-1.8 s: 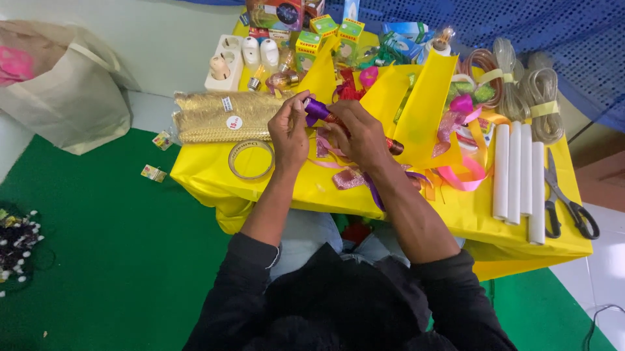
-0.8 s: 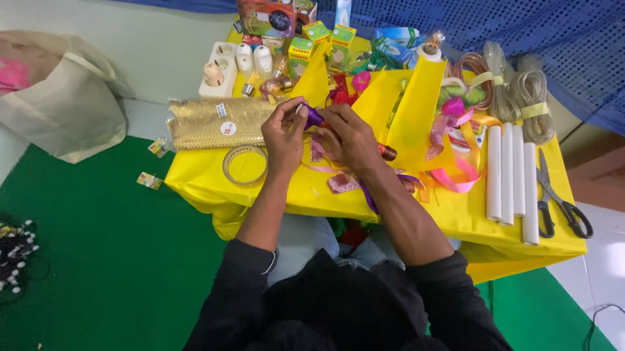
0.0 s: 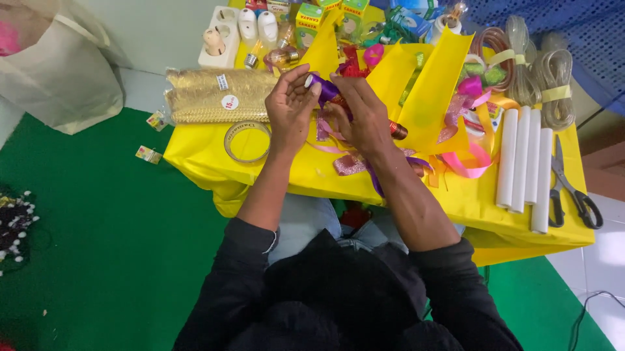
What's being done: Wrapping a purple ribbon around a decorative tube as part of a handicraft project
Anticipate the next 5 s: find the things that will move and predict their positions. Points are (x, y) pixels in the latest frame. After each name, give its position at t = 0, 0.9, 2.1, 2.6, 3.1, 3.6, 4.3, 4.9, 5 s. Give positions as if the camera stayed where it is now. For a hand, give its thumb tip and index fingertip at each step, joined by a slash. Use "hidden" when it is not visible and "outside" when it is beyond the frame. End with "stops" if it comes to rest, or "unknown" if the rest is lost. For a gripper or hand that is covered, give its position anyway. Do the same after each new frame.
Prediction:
left hand: (318, 86)/(309, 68) (315, 89)/(314, 72) (308, 85)/(309, 87) (311, 87)/(313, 66) (320, 91)/(305, 70) (317, 94)/(318, 68) (306, 89)/(312, 91) (321, 99)/(307, 67) (327, 102)/(312, 64)

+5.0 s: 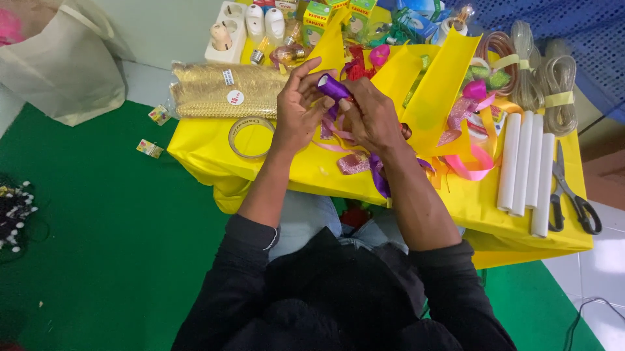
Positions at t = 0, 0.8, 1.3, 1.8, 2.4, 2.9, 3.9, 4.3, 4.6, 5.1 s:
tube wrapped in purple and red ribbon: (363, 107) (366, 106) (366, 108) (365, 107) (359, 106) (362, 98) (362, 95) (365, 91) (362, 94) (355, 97)
left hand: (335, 99)/(320, 61) (326, 88)/(320, 82) (324, 89)/(323, 85) (330, 93)/(319, 69) (323, 88)/(318, 82) (319, 83)/(314, 81) (323, 89)/(314, 83) (321, 89)/(315, 77) (320, 90)/(314, 75) (327, 87)/(314, 73)
right hand: (340, 100)/(338, 83) (344, 98)/(338, 82) (342, 99)/(337, 84) (342, 99)/(336, 85) (339, 102)/(340, 82) (340, 99)/(343, 81) (324, 94)/(328, 94) (332, 88)/(337, 78) (331, 83)/(333, 82) (331, 76)/(330, 80)

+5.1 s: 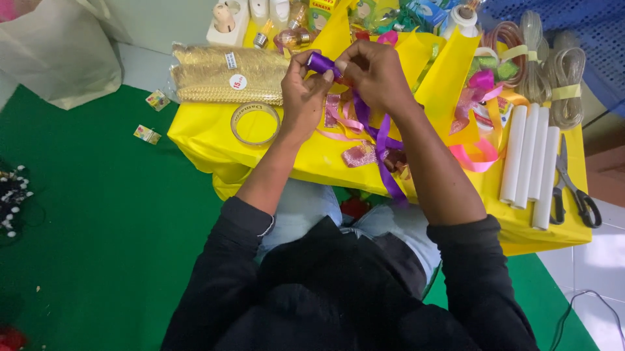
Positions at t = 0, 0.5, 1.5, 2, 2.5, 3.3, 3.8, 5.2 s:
tube wrapped in purple and red ribbon: (361, 83) (355, 79) (348, 73) (350, 74) (351, 75) (354, 77) stops
small piece of yellowish tape: hidden hidden (324, 164) (336, 110) (354, 78) (341, 70) stops
left hand: (333, 72)/(321, 57) (324, 69)/(312, 54) (320, 66)/(307, 53) (320, 67)/(307, 54) (321, 68)/(308, 56) (329, 71)/(315, 50) stops
right hand: (338, 61)/(336, 64) (351, 60)/(350, 64) (323, 160)/(323, 161) (333, 106)/(334, 106) (354, 75)/(351, 80) (351, 64)/(343, 64) (347, 66)/(340, 64) (339, 66)/(344, 65)

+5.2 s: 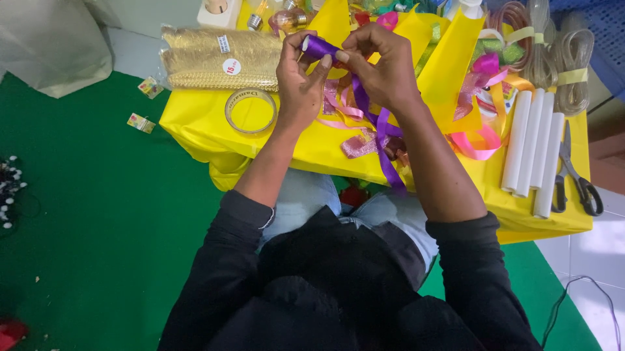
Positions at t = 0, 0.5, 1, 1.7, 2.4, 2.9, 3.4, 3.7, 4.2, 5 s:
tube wrapped in purple and red ribbon: (354, 64) (355, 65) (355, 65) (355, 65) (357, 66) (361, 71) (358, 67) (356, 54) (353, 57) (415, 40)
small piece of yellowish tape: (339, 57) (337, 55) (339, 58) (338, 56) (338, 56) (340, 57) (343, 60) (330, 47) (326, 55) hidden
left hand: (331, 57)/(315, 35) (331, 59)/(315, 37) (333, 60)/(318, 38) (332, 59)/(317, 38) (335, 62)/(320, 42) (342, 70)/(333, 46) (334, 66)/(326, 41) (320, 54)/(300, 19) (323, 52)/(301, 26) (398, 119)/(395, 117)
right hand: (338, 50)/(343, 49) (335, 48)/(340, 46) (345, 41)/(344, 38) (343, 45)/(343, 37) (335, 53)/(340, 42) (345, 57)/(334, 57) (355, 53)/(344, 57) (353, 62)/(352, 44) (349, 61)/(350, 43) outside

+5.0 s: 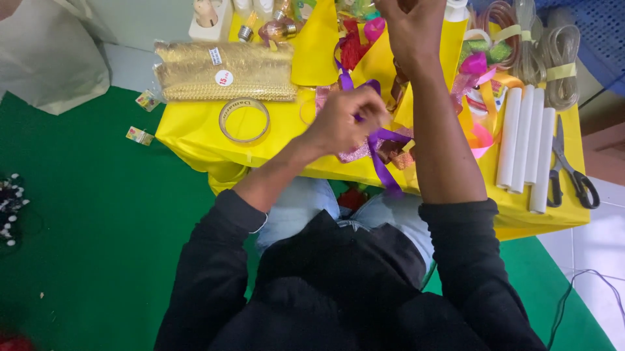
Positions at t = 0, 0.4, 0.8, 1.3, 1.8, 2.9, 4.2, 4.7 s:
tube wrapped in purple and red ribbon: (402, 39) (402, 46) (392, 36) (379, 21) (384, 41) (328, 24) (341, 37) (343, 38)
left hand: (389, 118)/(386, 116) (412, 148)/(410, 141) (360, 136)/(358, 132) (303, 144)/(303, 147) (309, 151)/(307, 140) (366, 39)/(362, 37) (360, 43)/(359, 40) (359, 44)/(353, 40)
right hand: outside outside (389, 3)/outside (368, 23)/(372, 12) outside (376, 53)/(375, 45) (396, 58)/(388, 50) (384, 66)/(389, 52)

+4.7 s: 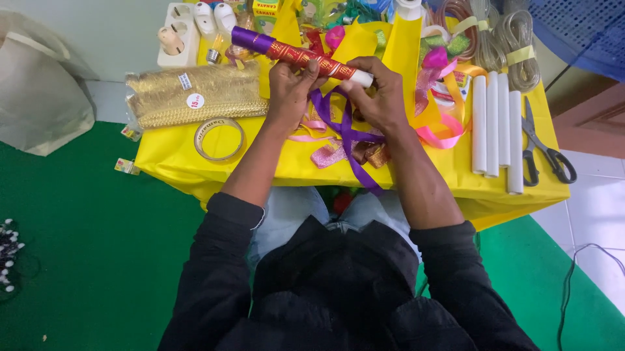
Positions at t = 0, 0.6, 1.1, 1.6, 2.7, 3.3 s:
tube wrapped in purple and red ribbon: (302, 58) (302, 58) (301, 58) (280, 52) (299, 55) (299, 54)
left hand: (316, 62)/(313, 57) (320, 65)/(323, 54) (323, 68)/(319, 54) (300, 54)/(294, 49) (320, 70)/(318, 53) (332, 72)/(322, 54)
right hand: (344, 79)/(348, 65) (342, 80)/(347, 64) (341, 81)/(348, 62) (332, 90)/(347, 69) (355, 74)/(359, 78) (345, 74)/(345, 68)

